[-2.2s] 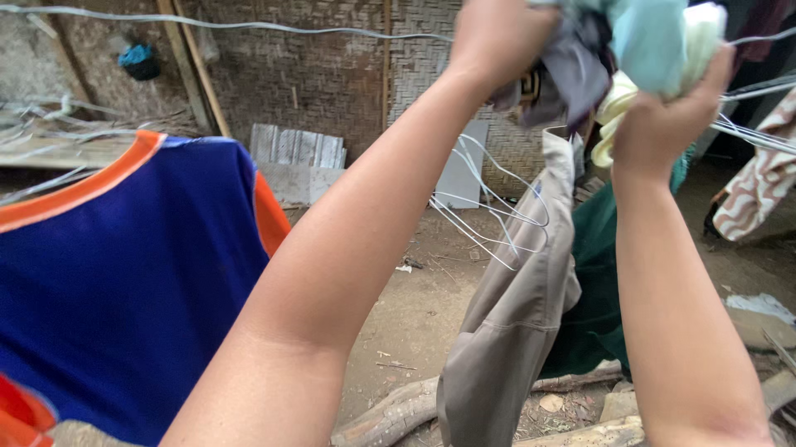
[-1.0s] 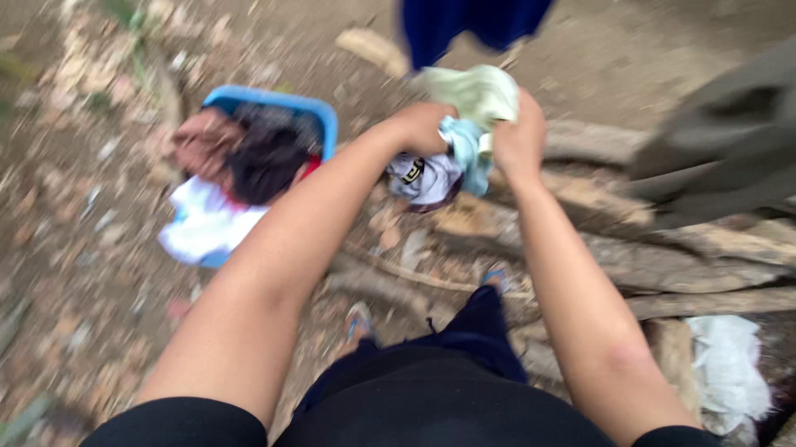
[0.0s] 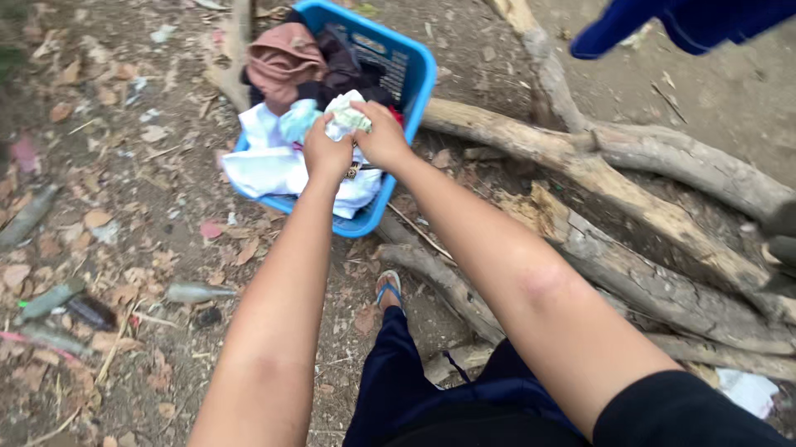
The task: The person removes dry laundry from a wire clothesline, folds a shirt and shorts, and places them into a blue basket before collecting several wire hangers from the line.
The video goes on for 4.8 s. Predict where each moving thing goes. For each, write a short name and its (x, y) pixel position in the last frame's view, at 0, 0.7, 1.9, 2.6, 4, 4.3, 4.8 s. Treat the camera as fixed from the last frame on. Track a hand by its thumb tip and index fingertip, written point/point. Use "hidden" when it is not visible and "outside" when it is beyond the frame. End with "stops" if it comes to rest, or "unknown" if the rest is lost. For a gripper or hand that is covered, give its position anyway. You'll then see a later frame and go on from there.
grey button shirt: (782, 246) (782, 246) outside outside outside outside outside
left hand: (352, 141)/(334, 121) outside unknown
right hand: (356, 133)/(354, 102) outside outside unknown

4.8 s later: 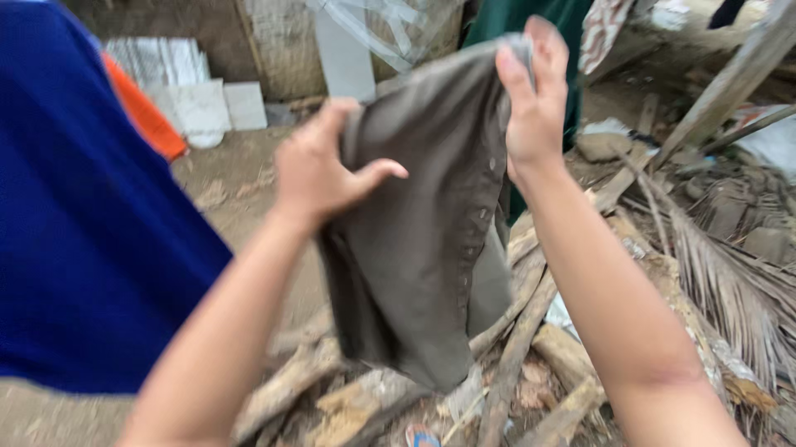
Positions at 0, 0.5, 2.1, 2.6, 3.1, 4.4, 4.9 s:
grey button shirt: (423, 217) (171, 230) (283, 405) outside outside outside outside
left hand: (402, 163)/(352, 110) outside unknown
right hand: (506, 57)/(509, 44) (201, 154)/(186, 116) (299, 426)/(280, 411) outside outside outside outside

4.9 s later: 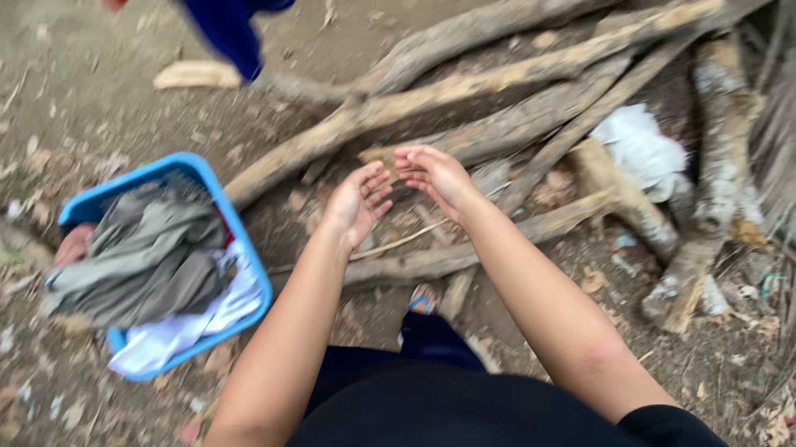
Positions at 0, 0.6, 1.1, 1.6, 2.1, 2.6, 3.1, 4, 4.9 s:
left hand: (370, 168)/(380, 167) (469, 134)/(477, 131) (385, 130)/(394, 124) (406, 88)/(415, 89) outside outside outside outside outside
right hand: (411, 155)/(397, 152) (519, 139)/(502, 135) (539, 153)/(523, 147) (588, 89)/(573, 82) outside outside outside outside outside

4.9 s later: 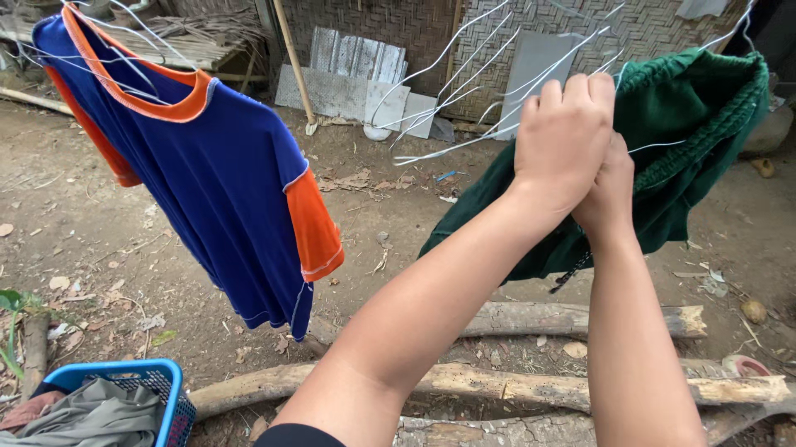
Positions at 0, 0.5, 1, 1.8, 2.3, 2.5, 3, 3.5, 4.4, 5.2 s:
dark green shorts: (647, 155) (599, 183) (515, 269) (455, 321) (300, 363) (195, 437) outside outside outside (68, 438)
left hand: (591, 110)/(592, 94) (526, 112)/(547, 79) (525, 174)/(535, 152) (448, 242)/(473, 217) (233, 364)/(216, 324) outside/(107, 396) outside outside outside outside
right hand: (564, 148)/(567, 138) (610, 137)/(604, 164) (604, 123)/(648, 88) (465, 317)/(461, 313) (330, 302)/(301, 304) (177, 364)/(146, 382) (139, 429)/(155, 401) outside outside outside/(52, 411)

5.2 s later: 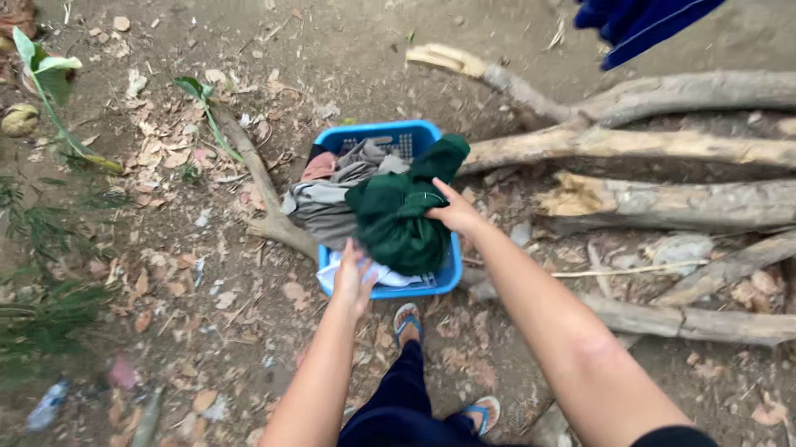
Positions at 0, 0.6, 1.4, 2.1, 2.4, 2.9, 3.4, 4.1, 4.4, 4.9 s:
blue and orange T-shirt: (641, 22) (641, 22) outside outside outside outside outside outside outside outside
left hand: (359, 252)/(357, 237) (494, 92)/(508, 82) outside outside outside outside outside outside outside outside
right hand: (426, 210)/(430, 178) (574, 69)/(585, 51) outside outside outside outside outside outside unknown

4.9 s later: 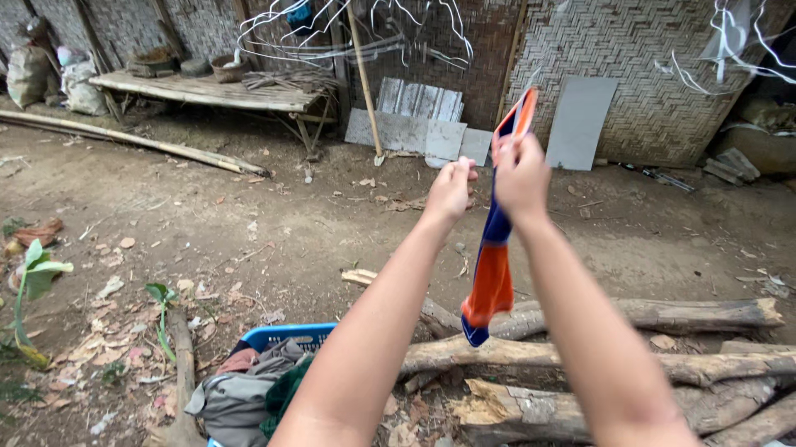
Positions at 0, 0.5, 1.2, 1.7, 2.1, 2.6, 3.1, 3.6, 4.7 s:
grey button shirt: (236, 395) (236, 395) (236, 395) (236, 395) (236, 395) (236, 395) (236, 395) (253, 365) (263, 348)
blue and orange T-shirt: (498, 223) (450, 334) (329, 306) (274, 323) (287, 367) (254, 276) (223, 314) (220, 298) (232, 317)
white wire hanger: (531, 82) (410, 182) (201, 242) (156, 341) (135, 344) hidden hidden hidden hidden
left hand: (466, 161)/(477, 165) (419, 186)/(434, 195) (210, 239)/(222, 233) (157, 349)/(173, 345) (128, 341)/(145, 344) (116, 341)/(127, 343) (193, 333)/(194, 327) (189, 306)/(195, 295) (205, 374)/(214, 367)
right hand: (510, 143)/(505, 146) (473, 274)/(482, 259) (404, 271)/(391, 265) (288, 283)/(282, 284) (311, 352)/(319, 350) (250, 258)/(235, 263) (196, 325)/(202, 318) (241, 381)/(250, 358) (224, 362)/(232, 356)

